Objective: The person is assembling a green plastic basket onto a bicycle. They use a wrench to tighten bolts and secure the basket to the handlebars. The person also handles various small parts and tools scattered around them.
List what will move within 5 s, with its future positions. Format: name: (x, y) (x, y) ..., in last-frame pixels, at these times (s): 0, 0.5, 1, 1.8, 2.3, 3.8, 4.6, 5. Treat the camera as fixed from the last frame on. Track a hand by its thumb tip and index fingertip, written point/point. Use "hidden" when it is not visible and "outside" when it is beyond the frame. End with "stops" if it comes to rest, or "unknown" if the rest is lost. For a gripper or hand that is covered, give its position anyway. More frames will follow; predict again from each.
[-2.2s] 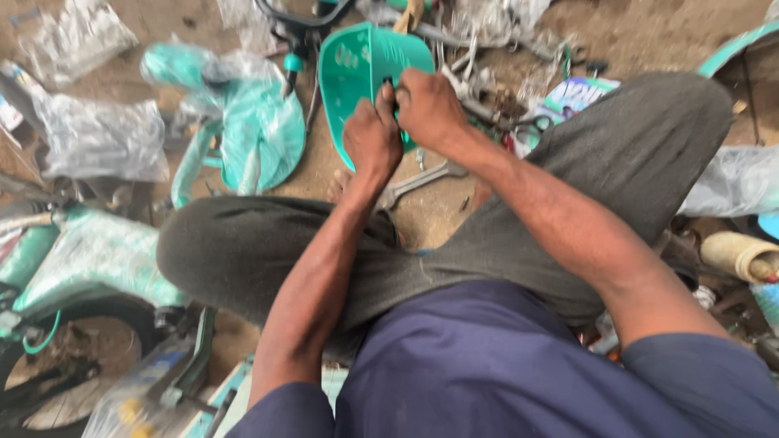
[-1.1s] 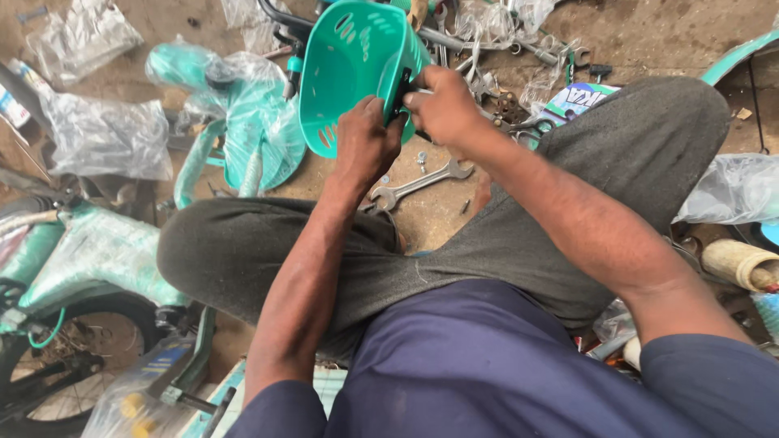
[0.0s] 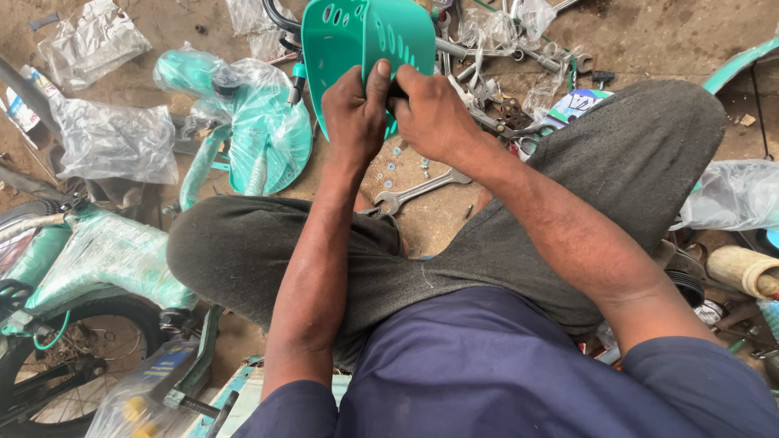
green plastic basket: (365, 55) (370, 72) (363, 67) (378, 70) (430, 143) (369, 43) (425, 60) (450, 94)
black metal bracket with ring: (392, 88) (392, 90) (394, 80) (405, 85) (433, 73) hidden (352, 70) hidden
metal pliers: hidden hidden hidden hidden hidden (486, 100) (487, 86) (524, 97)
left hand: (382, 64)/(375, 90) (373, 67)/(381, 86) (400, 102)/(384, 102) (416, 108)/(403, 106) (406, 114)/(424, 74) (316, 23)/(319, 31) (386, 51)/(360, 74) (438, 101)/(405, 99)
right hand: (398, 101)/(405, 98) (391, 101)/(395, 90) (403, 76)/(406, 75) (414, 82)/(417, 75) (434, 73)/(433, 69) (499, 105)/(506, 102) (464, 134)/(492, 99) (492, 117)/(512, 105)

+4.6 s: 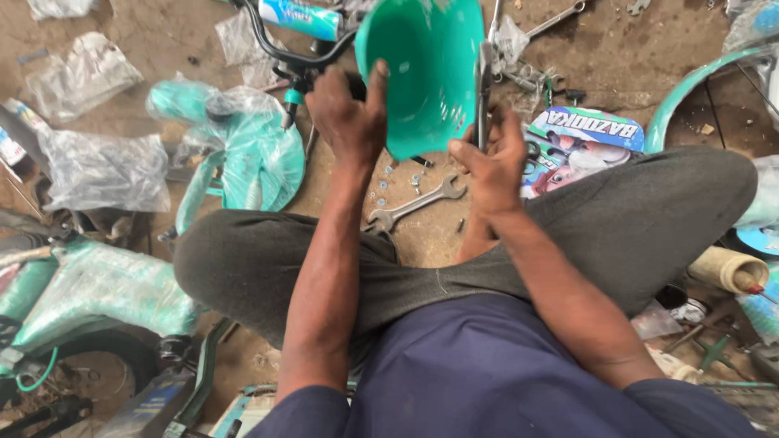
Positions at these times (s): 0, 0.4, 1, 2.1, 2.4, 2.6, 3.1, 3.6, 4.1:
green plastic basket: (424, 73) (447, 104) (452, 67) (434, 102) (448, 111) (455, 111) (452, 116) (454, 117) (458, 111)
black metal bracket with ring: (354, 85) hidden hidden (354, 85) (384, 98) (386, 109) (384, 105) (388, 104) (384, 98)
metal pliers: (483, 95) (514, 104) (547, 28) (450, 153) (427, 158) (435, 164) (425, 167) (431, 166) (438, 150)
left hand: (386, 66)/(361, 89) (439, 110)/(409, 110) (397, 119)/(360, 92) (380, 108)/(379, 103) (403, 124)/(405, 111) (412, 139)/(412, 116) (407, 136)/(407, 113) (410, 134)/(413, 114) (404, 130)/(407, 105)
right hand: (464, 141)/(488, 107) (485, 125)/(503, 112) (518, 54)/(538, 33) (434, 186)/(427, 169) (431, 201)/(415, 151) (437, 205)/(420, 144) (417, 215)/(416, 145) (418, 211)/(420, 148) (439, 200)/(429, 143)

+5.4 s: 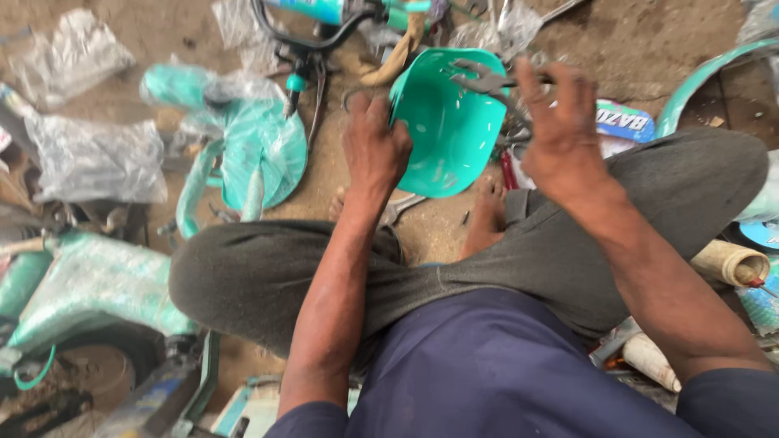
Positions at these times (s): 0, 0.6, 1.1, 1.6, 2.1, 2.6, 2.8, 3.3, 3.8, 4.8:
green plastic basket: (446, 122) (450, 129) (453, 128) (450, 106) (466, 110) (469, 112) (467, 113) (436, 101) (423, 103) (425, 100)
black metal bracket with ring: (363, 97) (367, 105) (366, 108) (366, 102) (386, 104) (393, 101) (400, 97) (400, 98) (400, 102) (361, 106)
metal pliers: (502, 83) (457, 103) (453, 121) (424, 148) (425, 156) (441, 152) (441, 171) (471, 98) (465, 111) (544, 56)
left hand: (396, 121)/(392, 112) (409, 115)/(397, 114) (400, 118)/(397, 114) (399, 128)/(396, 105) (416, 138)/(412, 107) (419, 134)/(417, 103) (421, 137)/(420, 104) (426, 133)/(422, 107) (420, 139)/(420, 111) (373, 111)/(366, 87)
right hand: (540, 139)/(511, 73) (512, 115)/(478, 73) (481, 149)/(461, 123) (423, 202)/(418, 138) (411, 206)/(420, 142) (439, 203)/(427, 148) (431, 213)/(430, 158) (447, 110)/(443, 109) (432, 117)/(427, 111) (496, 76)/(503, 70)

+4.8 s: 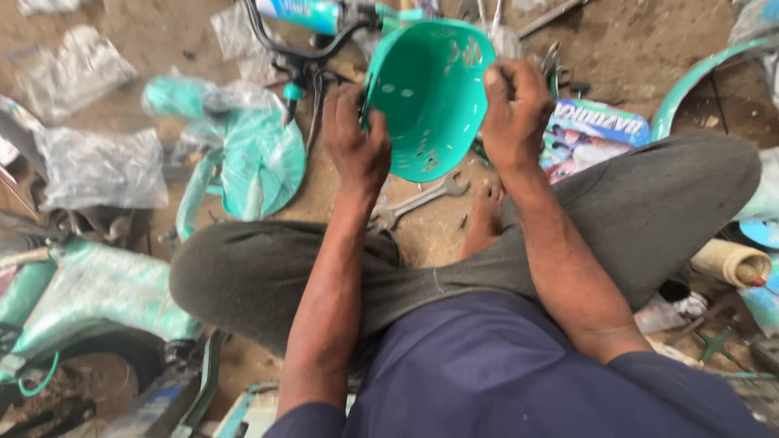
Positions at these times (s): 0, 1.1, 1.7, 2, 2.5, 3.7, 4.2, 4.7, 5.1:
green plastic basket: (428, 97) (471, 83) (475, 84) (488, 96) (467, 87) (485, 109) (496, 93) (478, 85) (482, 91)
black metal bracket with ring: (365, 103) (407, 91) (411, 89) (410, 96) (405, 93) (407, 104) (418, 95) (419, 93) (413, 91)
left hand: (377, 109)/(370, 85) (431, 130)/(432, 99) (433, 132)/(436, 102) (434, 140)/(438, 111) (429, 133)/(432, 105) (432, 139)/(435, 115) (439, 144)/(444, 115) (443, 141)/(444, 109) (437, 136)/(440, 110)
right hand: (498, 74)/(505, 68) (456, 100)/(443, 95) (453, 107)/(443, 96) (460, 101)/(445, 99) (448, 106)/(438, 95) (451, 109)/(436, 103) (453, 112)/(438, 117) (460, 118)/(450, 104) (454, 112)/(451, 101)

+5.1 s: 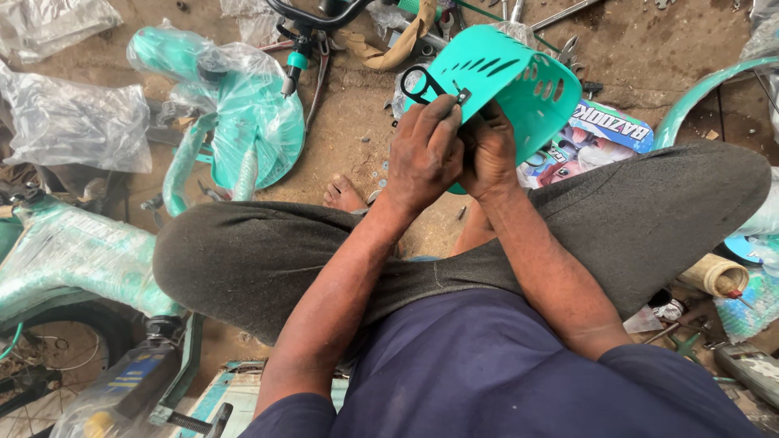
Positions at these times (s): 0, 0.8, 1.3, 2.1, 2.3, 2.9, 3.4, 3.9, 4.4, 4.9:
green plastic basket: (502, 92) (501, 94) (496, 96) (505, 100) (507, 100) (508, 111) (500, 105) (440, 149) (352, 105) (407, 77)
black metal bracket with ring: (430, 86) (430, 90) (431, 95) (431, 94) (430, 94) (424, 88) (421, 86) (398, 81) (378, 76) (440, 96)
left hand: (450, 137)/(458, 110) (452, 142)/(459, 113) (454, 142)/(461, 113) (453, 144)/(460, 115) (451, 139)/(459, 113) (444, 140)/(453, 113) (440, 138)/(449, 114) (407, 121)/(421, 101) (391, 110)/(390, 117) (412, 124)/(407, 123)
right hand: (469, 110)/(466, 98) (477, 101)/(459, 95) (476, 105)/(457, 101) (479, 107)/(461, 103) (476, 102)/(459, 98) (464, 107)/(455, 105) (463, 100)/(449, 103) (443, 99)/(455, 76) (406, 150)/(402, 127) (449, 84)/(449, 82)

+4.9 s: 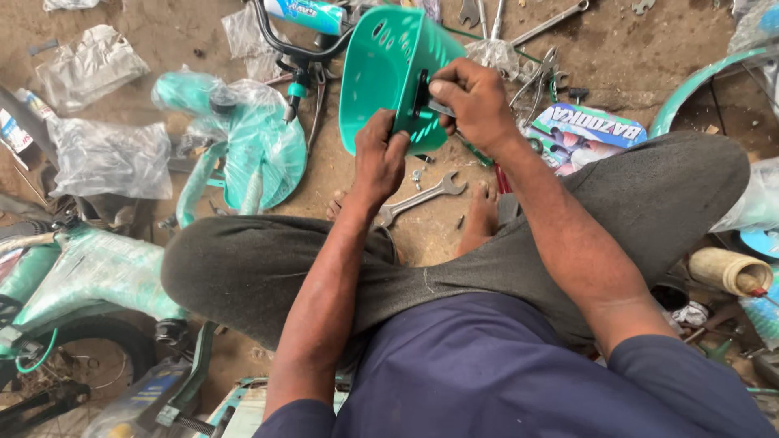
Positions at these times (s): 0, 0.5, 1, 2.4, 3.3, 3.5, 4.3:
green plastic basket: (396, 80) (397, 80) (382, 91) (362, 101) (369, 78) (348, 91) (364, 116)
black metal bracket with ring: (426, 96) (411, 103) (407, 112) (389, 108) (396, 117) (392, 107) (390, 153)
left hand: (402, 122)/(398, 123) (395, 105)/(393, 129) (402, 114)/(398, 131) (386, 105)/(383, 121) (394, 111)/(388, 107) (389, 107)/(383, 104) (325, 91)/(337, 114)
right hand: (433, 84)/(435, 83) (415, 110)/(422, 107) (417, 111)/(422, 109) (397, 110)/(397, 104) (402, 122)/(397, 110) (398, 121)/(394, 108) (392, 162)/(387, 153)

